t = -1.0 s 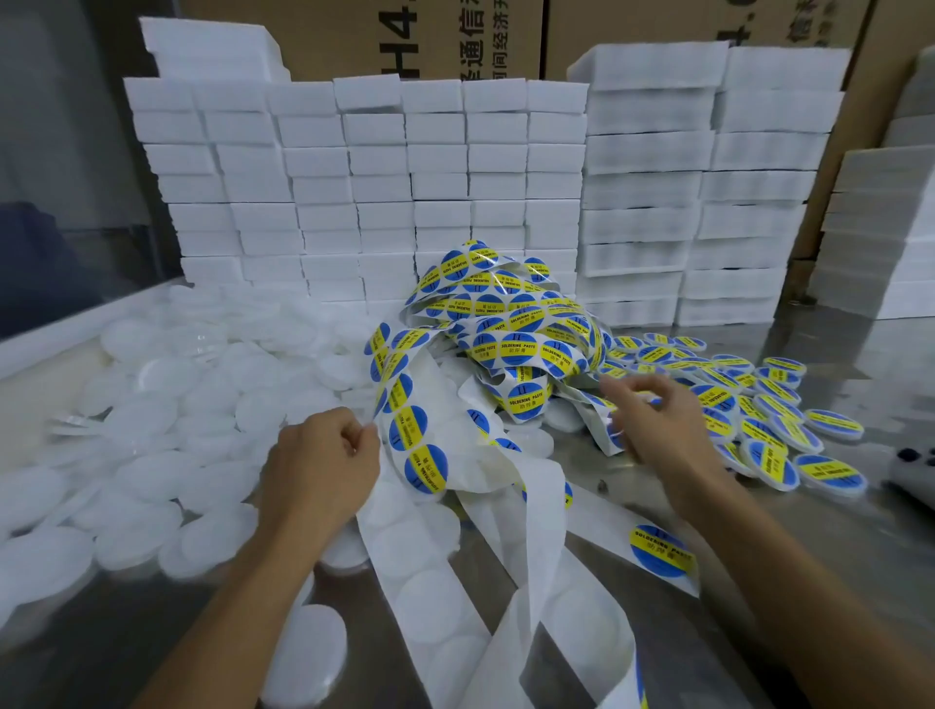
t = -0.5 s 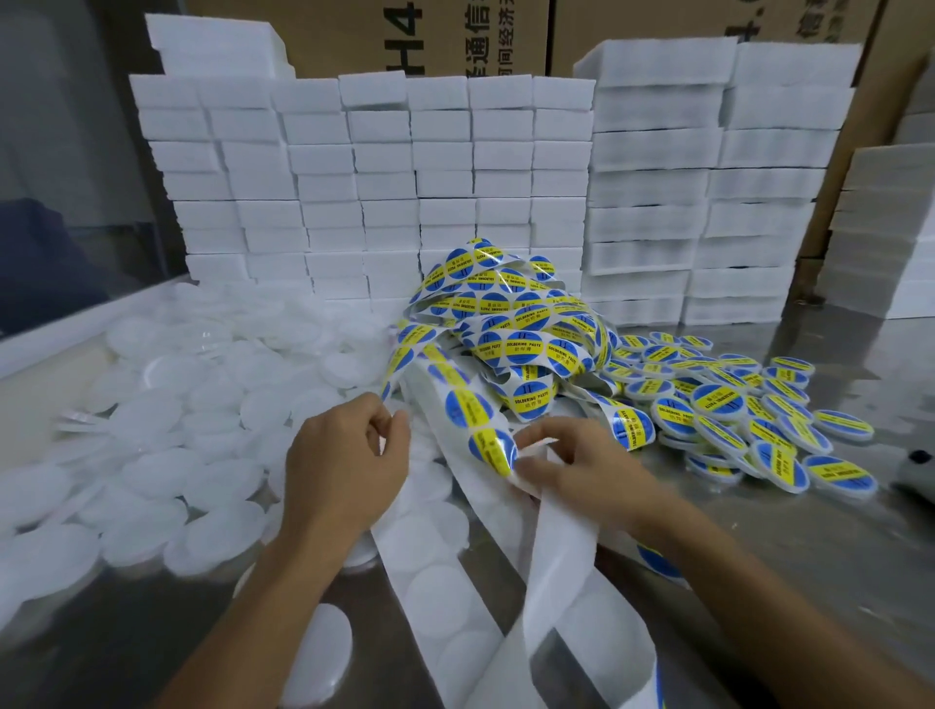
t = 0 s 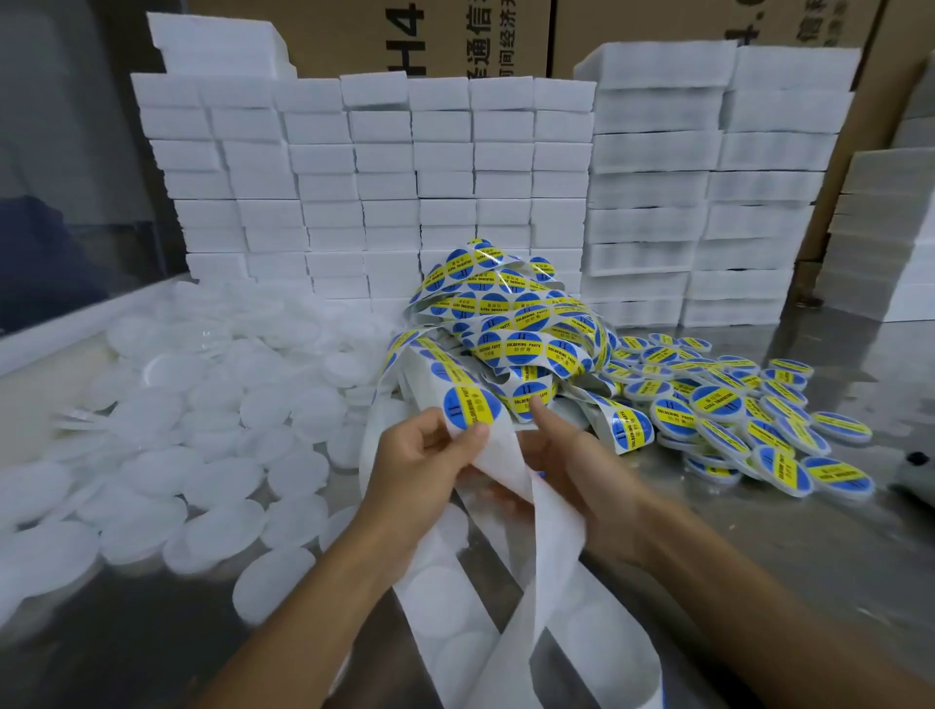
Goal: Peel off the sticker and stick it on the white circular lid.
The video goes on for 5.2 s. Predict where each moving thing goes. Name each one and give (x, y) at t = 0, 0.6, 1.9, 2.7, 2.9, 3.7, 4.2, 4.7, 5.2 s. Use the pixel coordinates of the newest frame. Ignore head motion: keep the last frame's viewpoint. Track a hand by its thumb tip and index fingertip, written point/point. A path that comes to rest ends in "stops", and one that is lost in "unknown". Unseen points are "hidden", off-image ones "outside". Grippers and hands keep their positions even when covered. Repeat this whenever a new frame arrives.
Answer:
round blue and yellow sticker: (470, 406) (484, 424) (481, 436) (493, 400) (503, 397) (496, 402) (479, 416) (479, 417) (489, 413)
white circular lid: (298, 472) (298, 472) hidden (450, 424) (480, 439) (474, 420) (477, 419) (477, 420) (487, 417)
long white backing strip with stickers: (494, 446) (503, 477) (489, 489) stops
left hand: (481, 430)/(483, 435) (495, 456)/(499, 478) (330, 467)/(316, 471) (465, 424)/(444, 387) (498, 448)/(487, 406) (456, 431)/(447, 420) (458, 428)/(449, 417) (458, 428)/(449, 417) (498, 443)/(487, 397)
right hand: (513, 405)/(472, 452) (501, 439)/(498, 442) (500, 447)/(484, 427) (502, 419)/(511, 409) (491, 441)/(508, 403) (511, 411)/(509, 410) (502, 422)/(495, 424) (501, 423)/(498, 425) (494, 428)/(497, 400)

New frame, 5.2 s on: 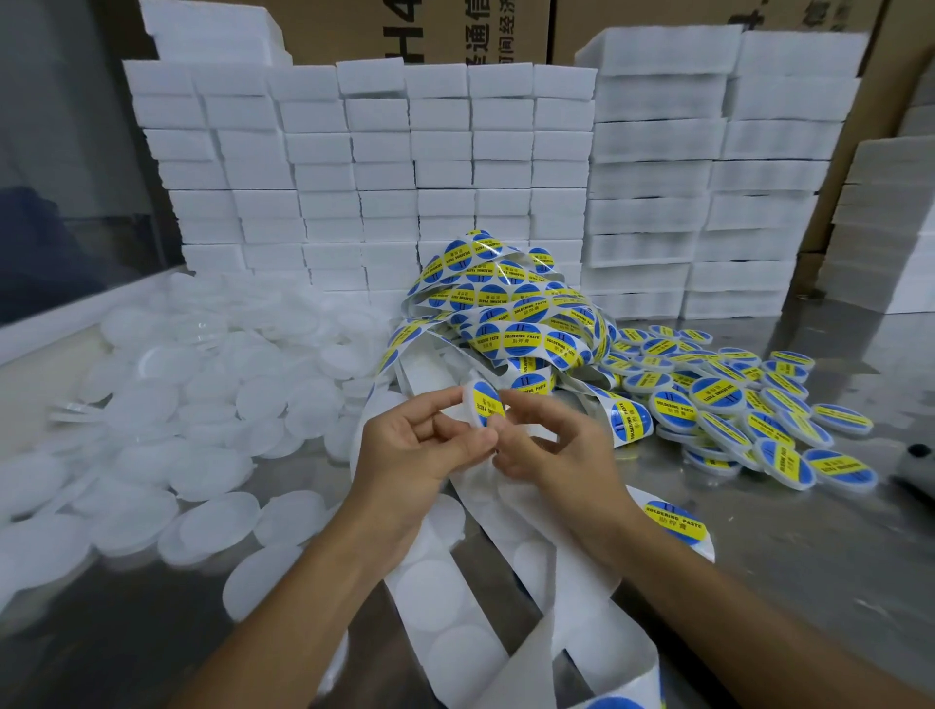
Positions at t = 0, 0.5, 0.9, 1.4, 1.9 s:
round blue and yellow sticker: (486, 405) (493, 409) (514, 437) (488, 426) hidden
white circular lid: (484, 408) (490, 412) (511, 439) (488, 428) hidden
long white backing strip with stickers: (482, 487) (482, 487) (482, 487) (482, 487) (481, 457)
left hand: (494, 434)/(484, 388) (502, 444)/(503, 394) (507, 465)/(512, 409) (470, 424)/(487, 403) (506, 462)/(487, 437)
right hand: (491, 419)/(495, 391) (493, 413)/(495, 427) (504, 406)/(529, 446) (502, 409)/(489, 412) (647, 359)/(651, 341)

